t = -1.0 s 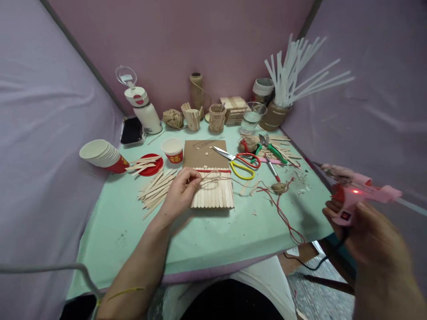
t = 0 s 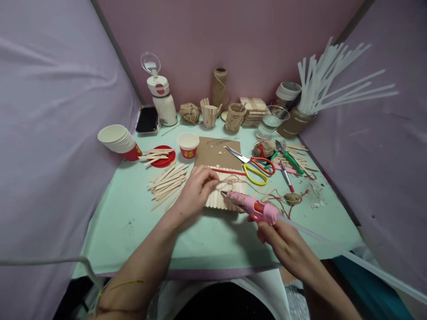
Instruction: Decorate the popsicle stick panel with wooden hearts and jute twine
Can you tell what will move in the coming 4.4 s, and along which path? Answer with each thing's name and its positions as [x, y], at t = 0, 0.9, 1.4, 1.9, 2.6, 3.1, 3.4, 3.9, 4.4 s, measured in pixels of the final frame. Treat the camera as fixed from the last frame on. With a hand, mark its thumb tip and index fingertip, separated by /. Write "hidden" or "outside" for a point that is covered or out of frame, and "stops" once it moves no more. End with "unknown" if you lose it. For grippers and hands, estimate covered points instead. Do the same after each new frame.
pink hot glue gun: [257, 209] [257, 209] [258, 212] [334, 209] [327, 215] stops
left hand: [215, 180]/[216, 184] [216, 180]/[218, 185] [217, 181]/[218, 185] [220, 187]/[222, 192] [222, 187]/[224, 193] [223, 187]/[223, 192] [219, 185]/[220, 186] [221, 187]/[221, 192] [222, 189]/[232, 187]
right hand: [257, 219]/[252, 226] [257, 220]/[254, 228] [259, 221]/[261, 230] [326, 218]/[318, 216] [313, 204]/[311, 191] [228, 193]/[229, 195] [227, 194]/[227, 197] [227, 195]/[226, 196] [230, 193]/[227, 190]

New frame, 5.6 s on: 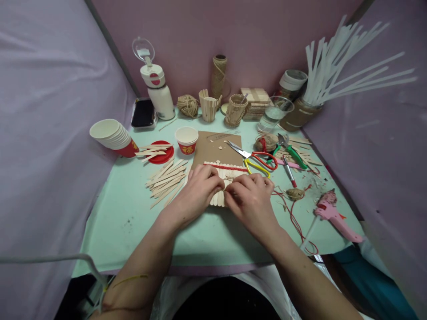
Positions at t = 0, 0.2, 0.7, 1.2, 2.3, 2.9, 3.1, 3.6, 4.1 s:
left hand: [222, 186]/[223, 190] [213, 176]/[218, 175] [216, 180]/[221, 179] [223, 187]/[225, 189] [219, 183]/[219, 189] [214, 178]/[221, 178] [216, 181]/[224, 184] [218, 183]/[219, 186] [214, 184]/[217, 188]

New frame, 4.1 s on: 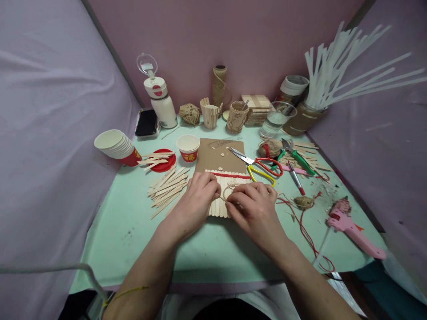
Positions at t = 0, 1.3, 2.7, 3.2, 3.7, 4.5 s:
jute twine strand: [225, 196] [234, 198] [233, 198] [234, 199] [236, 199] [245, 200]
left hand: [217, 193]/[219, 198] [229, 198]/[229, 203] [224, 194]/[228, 197] [227, 197]/[227, 201] [226, 197]/[227, 200] [242, 202]/[240, 206]
right hand: [229, 200]/[228, 203] [243, 204]/[242, 199] [243, 204]/[241, 205] [244, 204]/[242, 206] [247, 202]/[245, 206] [291, 208]/[288, 200]

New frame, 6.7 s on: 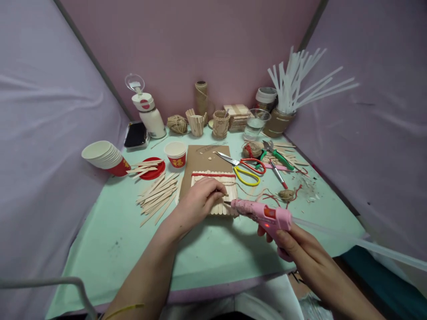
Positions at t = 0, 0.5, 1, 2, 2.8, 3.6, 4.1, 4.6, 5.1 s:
pink hot glue gun: [268, 216] [265, 213] [267, 214] [277, 219] [321, 212] stops
right hand: [273, 229]/[261, 230] [270, 227]/[260, 229] [272, 230]/[262, 229] [280, 233]/[264, 225] [318, 211]/[320, 196] [235, 197]/[235, 200] [235, 195]/[236, 198] [236, 196]/[233, 198] [235, 199]/[236, 201]

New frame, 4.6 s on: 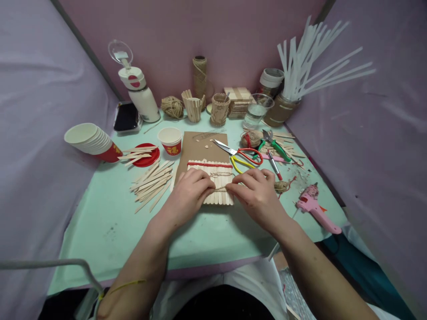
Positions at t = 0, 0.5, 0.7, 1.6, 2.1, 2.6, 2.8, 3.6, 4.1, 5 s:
left hand: [214, 187]/[215, 191] [215, 188]/[214, 192] [215, 188]/[215, 192] [218, 191]/[217, 193] [222, 191]/[220, 193] [222, 192]/[220, 192] [223, 191]/[222, 192] [199, 179]/[208, 178] stops
right hand: [231, 187]/[227, 189] [230, 190]/[231, 192] [230, 192]/[231, 193] [229, 192]/[230, 195] [228, 190]/[231, 195] [237, 193]/[236, 192] [231, 192]/[231, 193] [225, 195]/[223, 195] [227, 196]/[224, 195] [235, 182]/[231, 181]

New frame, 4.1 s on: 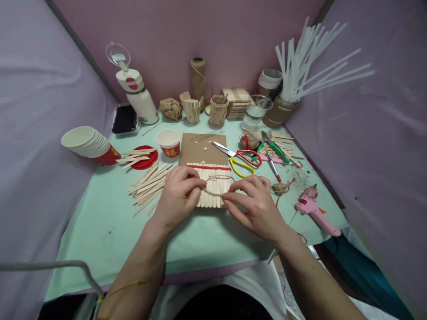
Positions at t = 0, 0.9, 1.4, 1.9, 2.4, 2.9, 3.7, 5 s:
jute twine strand: [213, 193] [214, 190] [214, 186] stops
scissors with red and yellow handles: [236, 156] [236, 156] [236, 156] [236, 156] [236, 156] [236, 156] [233, 156] [250, 210]
left hand: [197, 184]/[207, 186] [197, 184]/[208, 182] [198, 186]/[209, 184] [199, 186]/[209, 183] [200, 185]/[210, 182] [204, 185]/[210, 181] [203, 185]/[209, 181] [205, 176]/[208, 181]
right hand: [225, 200]/[222, 199] [233, 186]/[230, 184] [227, 176]/[226, 179] [223, 179]/[223, 185] [223, 180]/[224, 186] [224, 179]/[225, 183] [243, 163]/[242, 157] [250, 226]/[256, 226]

